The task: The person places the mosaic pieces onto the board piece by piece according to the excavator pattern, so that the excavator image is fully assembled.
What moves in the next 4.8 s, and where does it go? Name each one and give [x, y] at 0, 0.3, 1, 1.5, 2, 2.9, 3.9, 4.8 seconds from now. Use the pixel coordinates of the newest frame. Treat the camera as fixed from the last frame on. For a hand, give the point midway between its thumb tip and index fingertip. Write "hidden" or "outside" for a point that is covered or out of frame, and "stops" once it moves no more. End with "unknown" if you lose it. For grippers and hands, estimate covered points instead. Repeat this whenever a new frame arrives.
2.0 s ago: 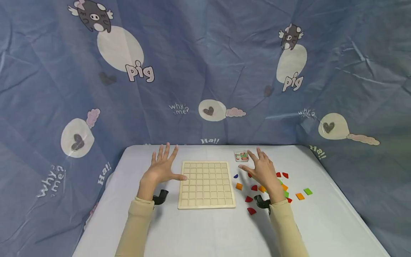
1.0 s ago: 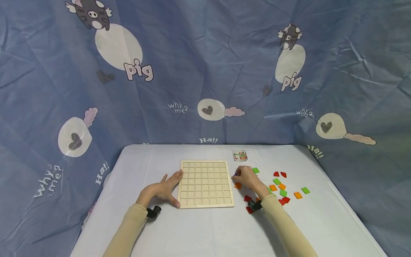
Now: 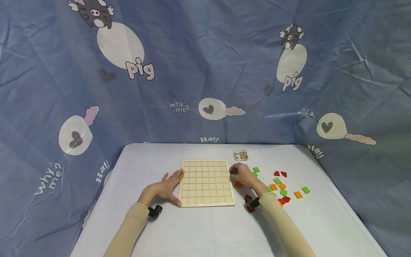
orange square mosaic piece: [283, 186] [283, 186] [283, 186] [283, 186] [283, 186] hidden [283, 186] [262, 176]
right hand: [225, 174] [222, 173] [220, 175] [221, 175] [221, 175] [267, 182] [278, 188] [257, 178]

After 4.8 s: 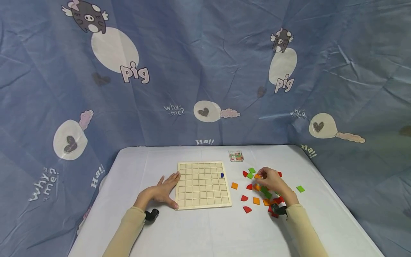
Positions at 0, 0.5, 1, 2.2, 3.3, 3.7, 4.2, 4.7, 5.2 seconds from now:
orange square mosaic piece: [258, 176] [225, 179] [221, 181] stops
right hand: [252, 178] [221, 181] [217, 181] [217, 174] [217, 173] [217, 174] [217, 173] [230, 166] [248, 168]

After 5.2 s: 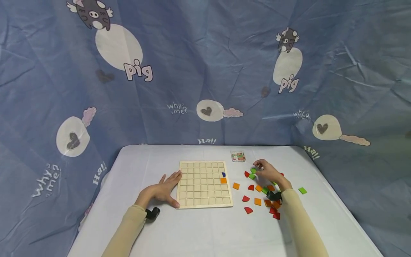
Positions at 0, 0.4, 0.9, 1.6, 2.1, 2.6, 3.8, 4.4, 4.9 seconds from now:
green square mosaic piece: [254, 171] [253, 171] [248, 171] [215, 175] stops
right hand: [250, 169] [249, 173] [243, 172] [211, 175] [211, 175] [211, 176] [220, 172] [240, 173] [246, 177]

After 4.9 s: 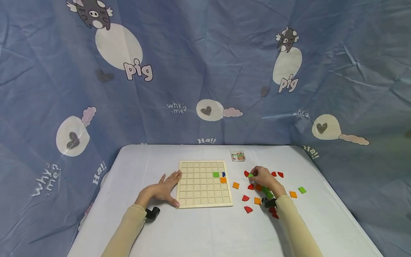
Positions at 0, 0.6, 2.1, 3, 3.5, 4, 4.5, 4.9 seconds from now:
green square mosaic piece: [251, 176] [245, 175] [216, 181] stops
green square mosaic piece: [274, 181] [274, 181] [274, 181] [274, 181] [274, 180] [274, 181] [250, 176] [221, 179]
right hand: [246, 177] [238, 177] [212, 181] [252, 179] [269, 182] [269, 183] [245, 178] [216, 180]

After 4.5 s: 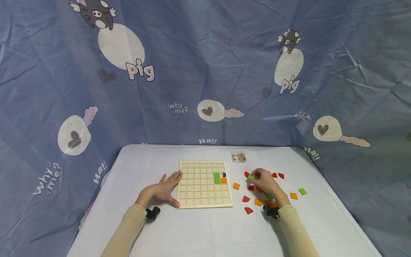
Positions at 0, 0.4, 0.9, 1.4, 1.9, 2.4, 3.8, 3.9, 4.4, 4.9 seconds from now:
green square mosaic piece: [251, 177] [221, 179] [209, 180] stops
green square mosaic piece: [302, 191] [302, 191] [302, 191] [302, 191] [302, 191] [302, 191] [298, 188] [291, 185] [240, 178] [206, 180]
right hand: [245, 178] [217, 180] [205, 181] [205, 182] [209, 180] [262, 181] [294, 190] [285, 187] [236, 178] [202, 181]

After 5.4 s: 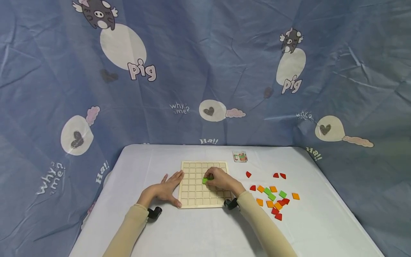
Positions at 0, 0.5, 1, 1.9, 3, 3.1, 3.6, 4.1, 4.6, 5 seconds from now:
green square mosaic piece: [267, 191] [267, 191] [267, 191] [268, 191] [233, 179] [224, 178] [207, 176] stops
right hand: [200, 182] [201, 181] [230, 184] [263, 191] [227, 180] [219, 179] [202, 176] stops

